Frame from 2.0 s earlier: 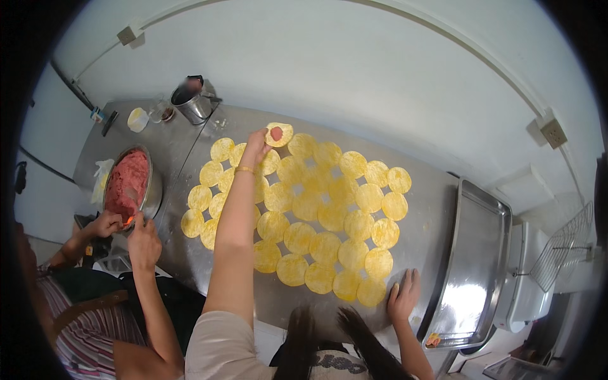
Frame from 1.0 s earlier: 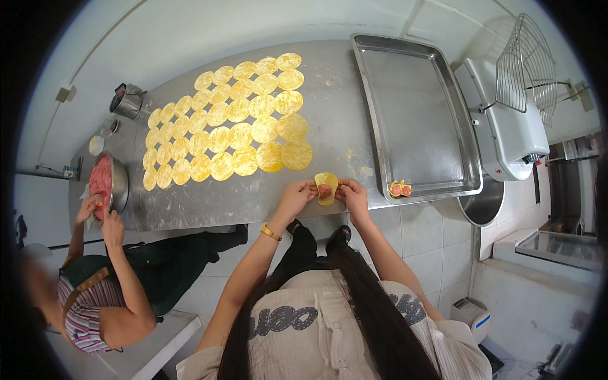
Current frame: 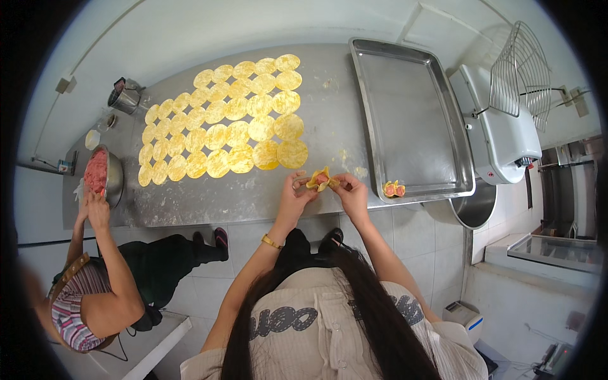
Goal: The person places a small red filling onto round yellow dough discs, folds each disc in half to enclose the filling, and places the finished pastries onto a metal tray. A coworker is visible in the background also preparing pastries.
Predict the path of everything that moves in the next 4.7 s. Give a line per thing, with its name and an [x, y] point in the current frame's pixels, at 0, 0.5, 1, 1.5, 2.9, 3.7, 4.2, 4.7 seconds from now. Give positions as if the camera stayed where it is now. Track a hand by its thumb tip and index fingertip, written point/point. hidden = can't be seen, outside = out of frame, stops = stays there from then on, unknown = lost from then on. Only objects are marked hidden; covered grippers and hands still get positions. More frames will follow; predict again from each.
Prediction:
yellow dough disc with red filling: [321, 180] [328, 189] [333, 192] [330, 194] [333, 189] [330, 189] [414, 182] [408, 188]
left hand: [315, 185]/[311, 181] [324, 197]/[319, 189] [327, 202]/[326, 189] [330, 201]/[323, 190] [332, 197]/[328, 186] [331, 197]/[326, 189] [296, 208]/[292, 200] [312, 234]/[307, 226]
right hand: [331, 188]/[333, 179] [337, 193]/[334, 182] [341, 199]/[336, 187] [340, 198]/[333, 186] [343, 196]/[337, 182] [338, 194]/[333, 184] [414, 188]/[410, 175] [403, 191]/[397, 187]

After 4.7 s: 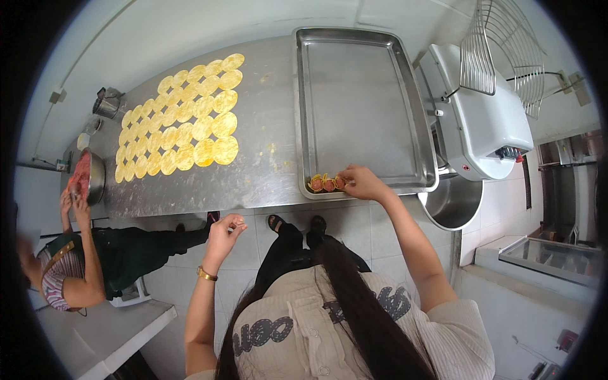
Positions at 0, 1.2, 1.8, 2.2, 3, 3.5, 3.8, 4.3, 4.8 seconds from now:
yellow dough disc with red filling: [165, 85] [165, 85] [175, 86] [170, 83] [265, 179] [262, 174] [254, 167] [266, 179] [272, 187]
left hand: [244, 227]/[240, 219] [184, 128]/[183, 131] [170, 89]/[171, 90] [166, 83]/[173, 80] [256, 171]/[259, 170] [258, 176]/[260, 171] [254, 172]/[252, 169] [266, 186]/[262, 180] [274, 195]/[271, 182]
right hand: [344, 186]/[339, 181] [276, 144]/[279, 124] [282, 154]/[284, 139] [280, 151]/[282, 137] [281, 177]/[279, 175] [272, 177]/[273, 168] [267, 176]/[268, 169] [276, 186]/[274, 174] [285, 192]/[279, 180]

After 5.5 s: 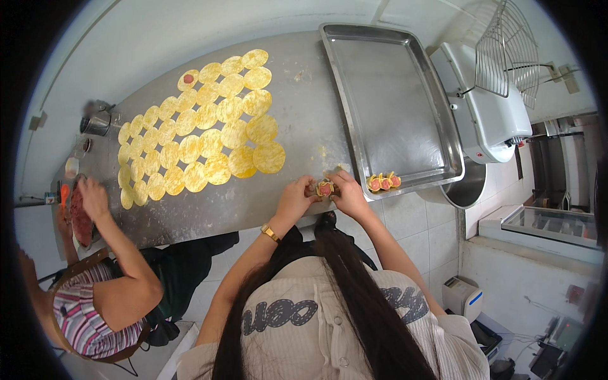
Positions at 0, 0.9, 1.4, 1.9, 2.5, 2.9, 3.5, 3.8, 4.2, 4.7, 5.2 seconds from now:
yellow dough disc with red filling: [325, 189] [324, 187] [404, 165] [402, 179] stops
yellow dough disc with red filling: [188, 80] [188, 80] [188, 80] [188, 80] [188, 80] [187, 83] [175, 93] [169, 93] [199, 78] [182, 84] [174, 64]
yellow dough disc with red filling: [210, 73] [210, 73] [210, 73] [210, 73] [210, 73] [210, 73] [210, 73] [210, 73] [210, 73] [199, 76] [195, 82]
left hand: [321, 195]/[312, 185] [318, 193]/[312, 185] [303, 198]/[297, 191] [311, 197]/[306, 190] [187, 105]/[184, 107] [180, 93]/[177, 97] [166, 93]/[174, 90] [170, 90]/[166, 95] [206, 78]/[197, 78] [181, 82]/[186, 81] [164, 70]/[170, 65]
right hand: [335, 191]/[326, 180] [331, 190]/[321, 178] [402, 171]/[399, 159] [404, 183]/[394, 172] [409, 202]/[400, 176] [408, 206]/[398, 181] [408, 200]/[398, 180] [412, 204]/[403, 175] [411, 204]/[404, 178] [411, 204]/[402, 178] [406, 196]/[394, 174]

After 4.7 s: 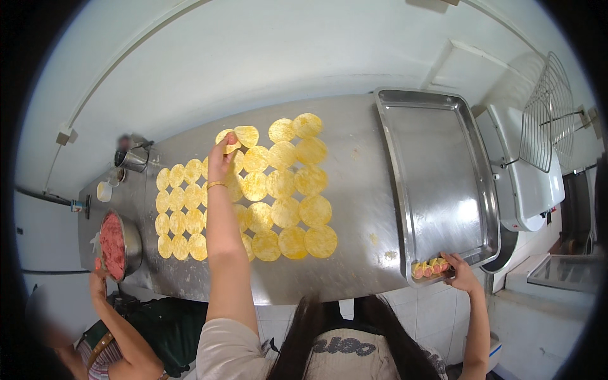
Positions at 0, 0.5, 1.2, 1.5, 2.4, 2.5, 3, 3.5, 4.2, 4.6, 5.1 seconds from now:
yellow dough disc with red filling: [227, 140] [220, 127] [340, 275] [364, 283] [358, 273] [353, 270] [354, 266] [353, 266] [361, 267] stops
left hand: [225, 136]/[230, 134] [208, 131]/[215, 124] [322, 273]/[326, 263] [347, 281]/[351, 270] [342, 268]/[354, 261] [339, 265]/[346, 260] [350, 271]/[349, 260] [348, 267]/[345, 264] [357, 274]/[352, 267] [366, 273]/[358, 263] [363, 271]/[357, 262]
right hand: [446, 283]/[442, 258] [443, 276]/[436, 256] [438, 275]/[429, 255] [439, 275]/[432, 247] [375, 261]/[368, 257] [367, 259]/[362, 256] [362, 268]/[359, 256] [362, 267]/[361, 256] [369, 266]/[364, 254] [374, 268]/[368, 260] [375, 266]/[366, 256]

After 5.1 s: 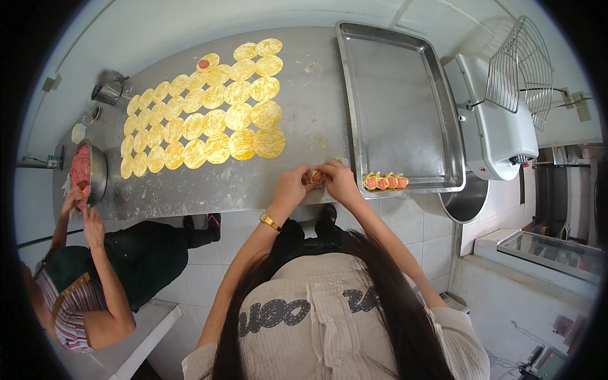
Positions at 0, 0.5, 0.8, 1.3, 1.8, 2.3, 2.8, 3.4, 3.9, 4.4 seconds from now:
yellow dough disc with red filling: [315, 177] [313, 175] [311, 176] [310, 176] [324, 174] [412, 178] [413, 181] [406, 183] [411, 181] [411, 181]
left hand: [315, 185]/[308, 174] [314, 182]/[308, 174] [310, 181]/[305, 173] [309, 184]/[302, 178] [311, 192]/[302, 184] [374, 200]/[383, 168] [371, 205]/[373, 177] [340, 151]/[332, 133] [195, 77]/[193, 78] [196, 66]/[198, 69]
right hand: [327, 179]/[318, 166] [326, 177]/[315, 169] [323, 177]/[313, 170] [319, 178]/[312, 174] [331, 175]/[322, 167] [410, 184]/[402, 171] [403, 199]/[397, 175] [403, 202]/[393, 176] [412, 210]/[415, 183] [412, 200]/[418, 172]

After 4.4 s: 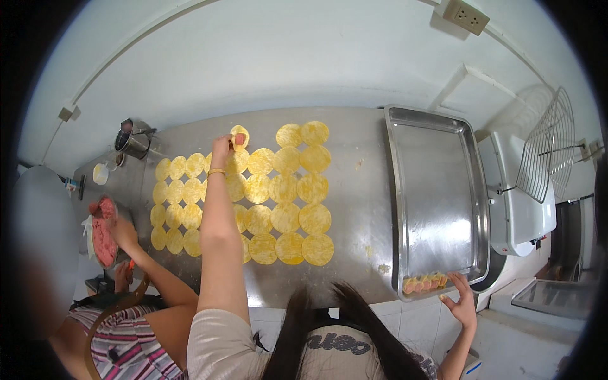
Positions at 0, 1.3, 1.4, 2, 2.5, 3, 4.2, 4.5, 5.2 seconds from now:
yellow dough disc with red filling: [238, 138] [360, 270] [360, 271] [361, 276] [362, 278] [362, 281] [363, 277] [362, 276] [463, 268]
yellow dough disc: [290, 136] [290, 136] [290, 136] [290, 136] [290, 136] [290, 136] [290, 136] [290, 136] [279, 128]
left hand: [231, 134]/[233, 136] [343, 267]/[341, 262] [344, 268]/[341, 264] [346, 276]/[343, 268] [360, 281]/[353, 269] [361, 282]/[353, 275] [358, 279]/[352, 273] [345, 270]/[341, 263] [267, 133]/[264, 135]
right hand: [441, 301]/[449, 276] [359, 264]/[356, 256] [360, 264]/[356, 256] [360, 274]/[358, 261] [368, 273]/[361, 266] [369, 277]/[362, 270] [370, 276]/[362, 268] [366, 279]/[359, 270] [462, 274]/[463, 263]

